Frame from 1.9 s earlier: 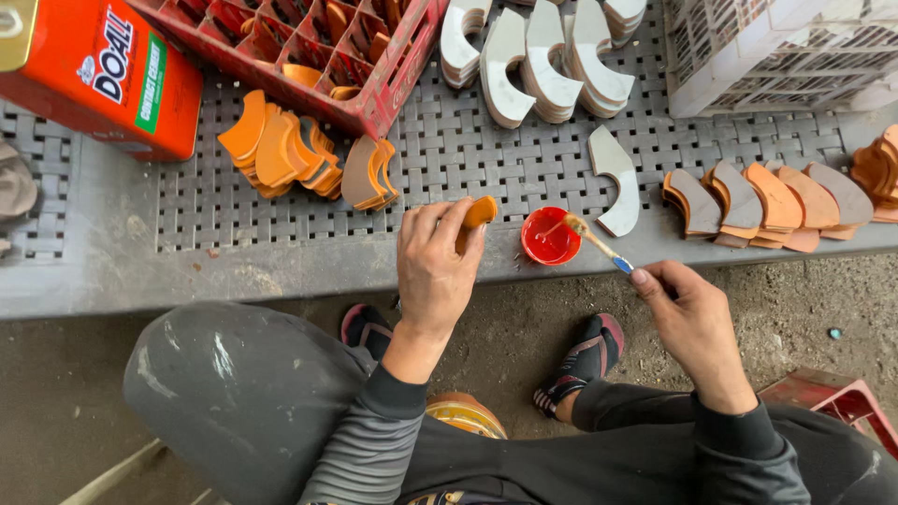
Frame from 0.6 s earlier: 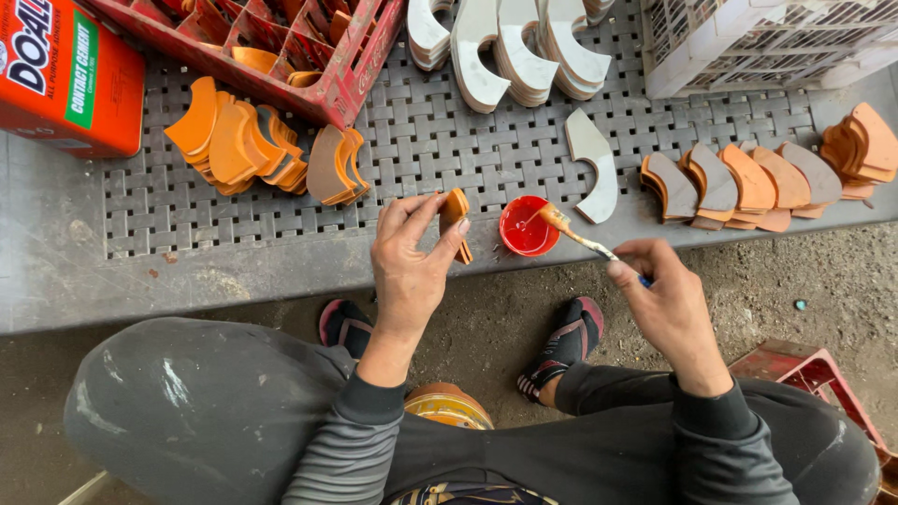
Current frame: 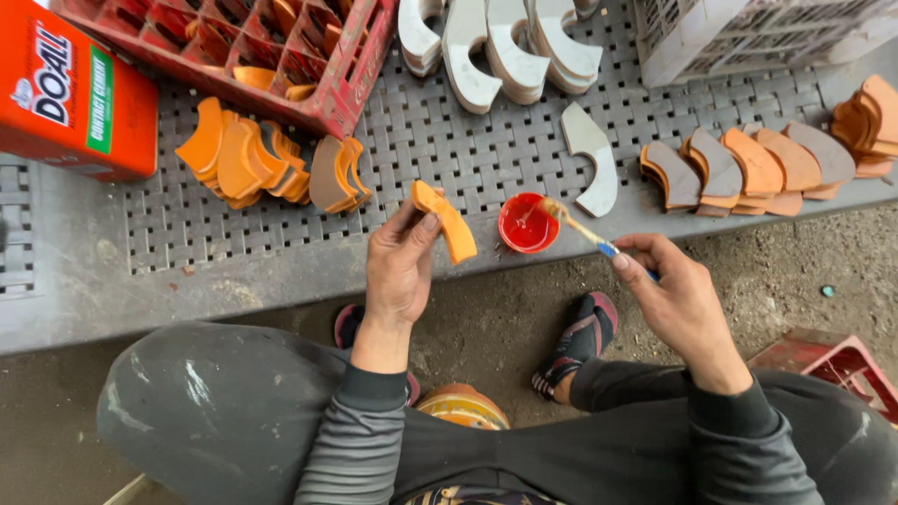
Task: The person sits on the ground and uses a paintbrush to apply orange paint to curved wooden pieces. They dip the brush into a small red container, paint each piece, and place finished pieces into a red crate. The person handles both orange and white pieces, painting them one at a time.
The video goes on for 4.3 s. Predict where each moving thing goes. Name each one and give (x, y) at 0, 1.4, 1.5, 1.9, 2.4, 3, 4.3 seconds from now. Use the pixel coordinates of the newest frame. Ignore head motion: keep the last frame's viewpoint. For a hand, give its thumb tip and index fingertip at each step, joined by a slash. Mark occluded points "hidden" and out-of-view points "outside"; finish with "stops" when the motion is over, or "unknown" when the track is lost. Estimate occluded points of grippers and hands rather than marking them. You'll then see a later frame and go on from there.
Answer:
curved orange piece: (448, 222) (441, 230) (442, 230) (455, 231) (461, 234) stops
blue and white toothbrush: (595, 240) (602, 228) (602, 230) (541, 271) (513, 297) (530, 264) (519, 284)
left hand: (431, 219)/(429, 188) (415, 227)/(426, 199) (416, 228)/(425, 199) (431, 226)/(444, 202) (438, 228)/(455, 205) (437, 232)/(456, 211) (436, 233)/(458, 212)
right hand: (620, 260)/(624, 247) (631, 248)/(622, 252) (643, 244)/(617, 254) (570, 293)/(568, 283) (542, 313)/(539, 300) (553, 283)/(555, 274) (544, 297)/(545, 284)

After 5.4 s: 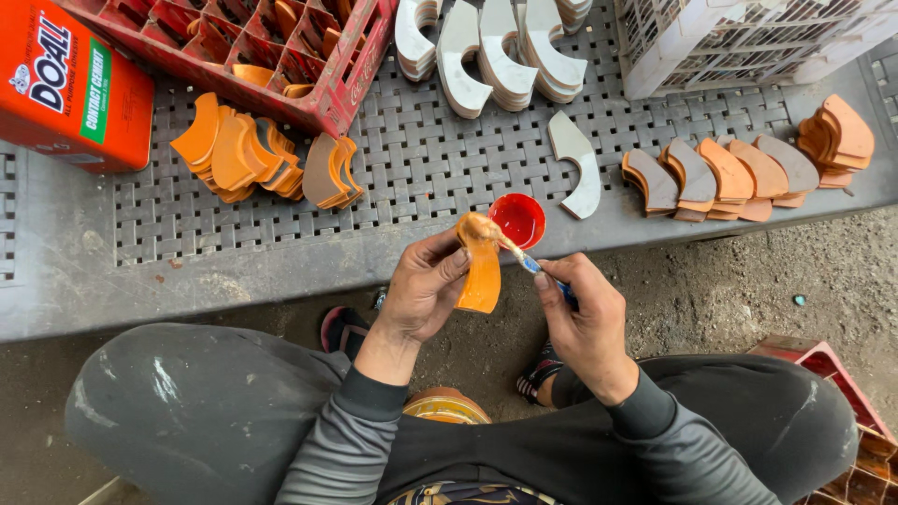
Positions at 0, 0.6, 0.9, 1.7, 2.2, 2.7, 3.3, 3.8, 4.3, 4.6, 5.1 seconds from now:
curved orange piece: (480, 264) (461, 251) (468, 255) (454, 254) (445, 247) (461, 246) (455, 241) (465, 252) (460, 249) (453, 241) (403, 207)
blue and white toothbrush: (522, 257) (525, 274) (518, 259) (515, 274) (511, 308) (497, 307) (496, 318) (519, 279) (515, 313) (480, 347) (558, 234)
left hand: (463, 257)/(479, 230) (440, 245)/(451, 217) (449, 249)/(460, 218) (432, 246)/(453, 222) (421, 239)/(448, 222) (440, 241)/(453, 214) (435, 237)/(443, 204) (444, 246)/(459, 219) (439, 244)/(456, 221) (431, 234)/(443, 209) (395, 208)/(389, 177)
right hand: (540, 276)/(545, 266) (545, 296)/(549, 287) (534, 283)/(539, 274) (537, 297)/(538, 286) (536, 325)/(534, 316) (517, 323)/(515, 315) (522, 331)/(521, 331) (546, 298)/(543, 298) (545, 321)/(543, 319) (516, 357)/(517, 351) (578, 253)/(584, 247)

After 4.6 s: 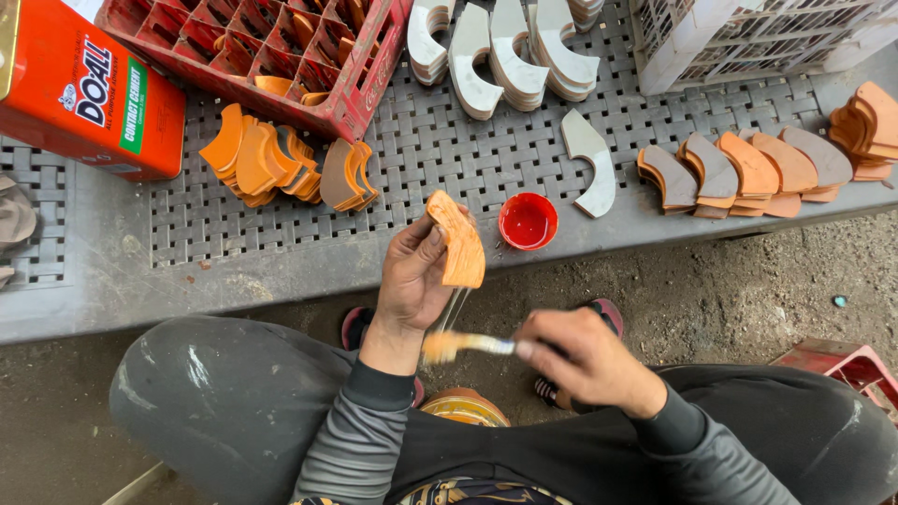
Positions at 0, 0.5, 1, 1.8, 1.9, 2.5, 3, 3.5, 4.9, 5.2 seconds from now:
curved orange piece: (459, 240) (409, 209) (316, 209) outside outside outside (250, 1) (248, 1) hidden hidden
blue and white toothbrush: (488, 344) (564, 229) (557, 245) (543, 239) (546, 241) (547, 238) (546, 236) (543, 235) (552, 243) (551, 234)
left hand: (437, 234)/(448, 209) (400, 210)/(394, 180) (322, 209)/(301, 171) outside outside (261, 14)/outside (254, 14)/outside (260, 15)/outside (199, 2)/(183, 0) outside
right hand: (524, 352)/(525, 347) (585, 248)/(592, 241) (564, 260)/(591, 245) (562, 254)/(579, 247) (565, 254)/(584, 248) (565, 250)/(585, 244) (564, 250)/(581, 245) (563, 248)/(580, 245) (592, 243)/(621, 228) (623, 208)/(650, 192)

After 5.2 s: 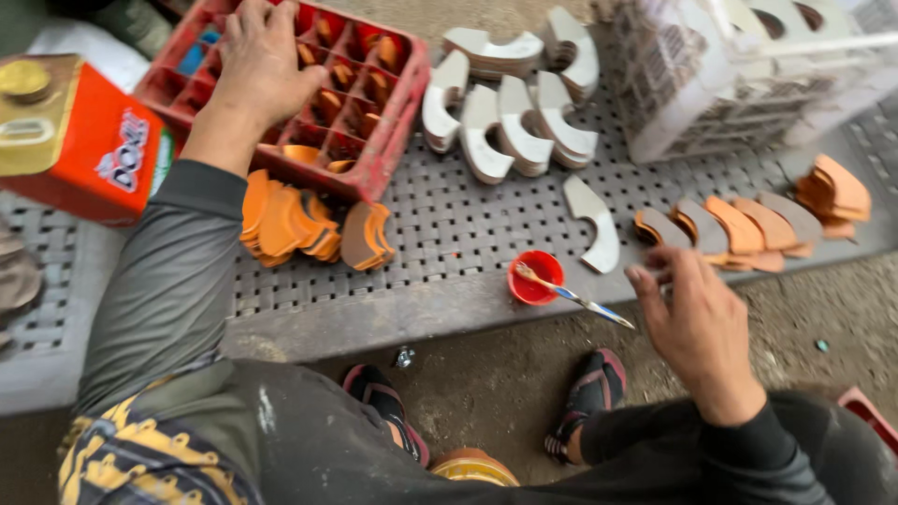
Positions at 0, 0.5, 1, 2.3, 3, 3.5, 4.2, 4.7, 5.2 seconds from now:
orange contact cement can: (77, 143) (77, 143) (77, 143) (157, 147) (64, 203) (45, 218) stops
red divided bottle crate: (288, 87) (288, 87) (288, 87) (288, 87) (288, 87) (288, 87) (293, 104) (274, 109) (275, 120)
left hand: (317, 70)/(291, 13) (483, 338)/(447, 269) (347, 415)/(303, 351) (139, 125)/outside (90, 232)/outside (218, 169)/(203, 135) (278, 170)/(271, 159) (292, 173)/(284, 166) (296, 227)/(225, 178)
right hand: (633, 272)/(654, 259) (654, 209)/(677, 202) (603, 203)/(623, 190) (573, 214)/(585, 190) (600, 189)/(619, 165) (842, 178)/(843, 158) (697, 188)/(707, 171) unknown

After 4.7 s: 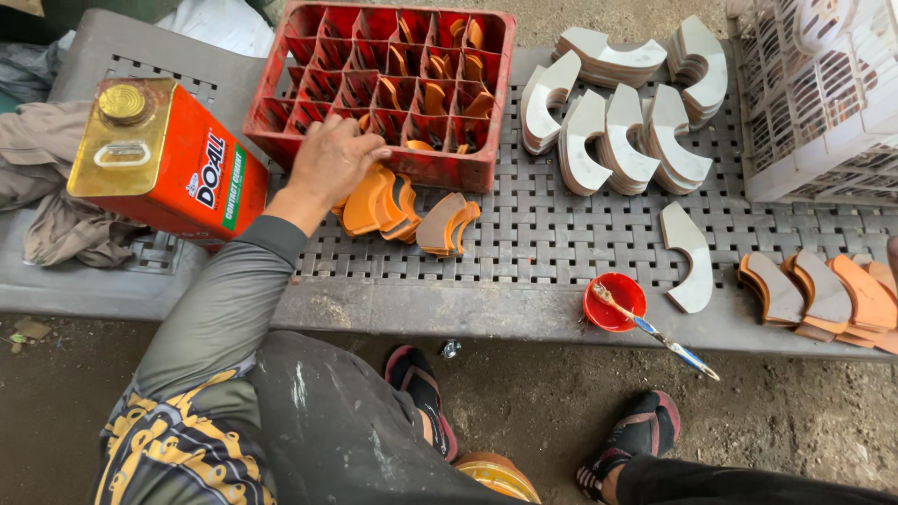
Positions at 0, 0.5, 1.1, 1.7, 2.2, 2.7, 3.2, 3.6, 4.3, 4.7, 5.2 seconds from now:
red divided bottle crate: (382, 93) (386, 119) stops
curved white piece: (622, 135) (622, 135) (622, 135) (622, 135) (622, 135) (622, 135) (616, 141) (641, 123) (561, 263) (468, 331) (479, 309)
left hand: (385, 156)/(378, 148) (381, 211)/(324, 154) (391, 255)/(353, 168) (391, 251)/(338, 177) (403, 233)/(350, 194) (401, 221)/(336, 171) (511, 250)/(459, 185) (512, 250)/(464, 191) (510, 299)/(526, 283) (458, 353)/(446, 359) (459, 333)/(477, 324)

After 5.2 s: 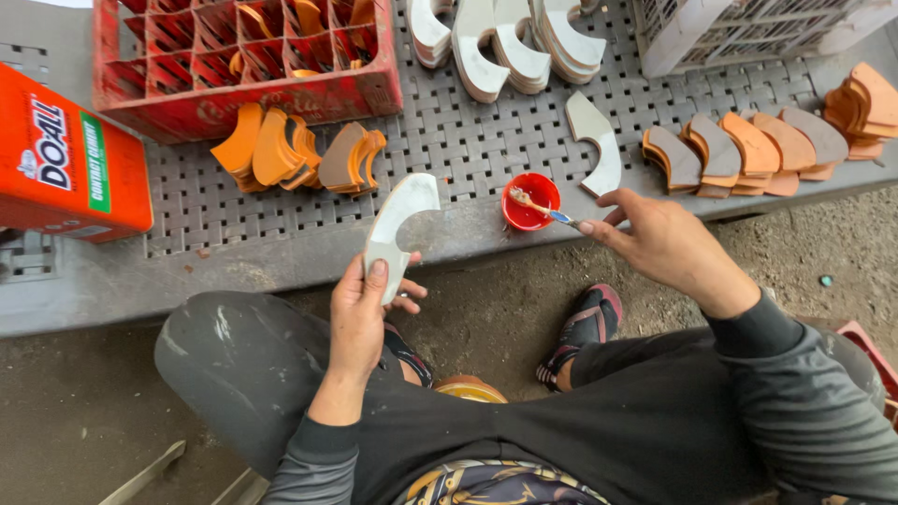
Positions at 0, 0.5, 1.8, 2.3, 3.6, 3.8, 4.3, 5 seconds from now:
blue and white toothbrush: (564, 219) (578, 215) (608, 212) (593, 217) (595, 211) (582, 211) (593, 212) (577, 224)
curved white piece: (389, 229) (429, 224) (444, 219) (445, 223) (432, 234) stops
left hand: (380, 261)/(400, 249) (399, 249)/(432, 242) (422, 254)/(443, 259) (423, 260)/(444, 264) (420, 268)/(428, 269) (421, 264)/(429, 272) stops
right hand: (586, 227)/(602, 209) (592, 228)/(601, 221) (618, 241)/(629, 223) (604, 244)/(616, 241) (601, 245)/(618, 233) (611, 236)/(612, 234) (599, 243)/(615, 230) (591, 250)/(605, 238)

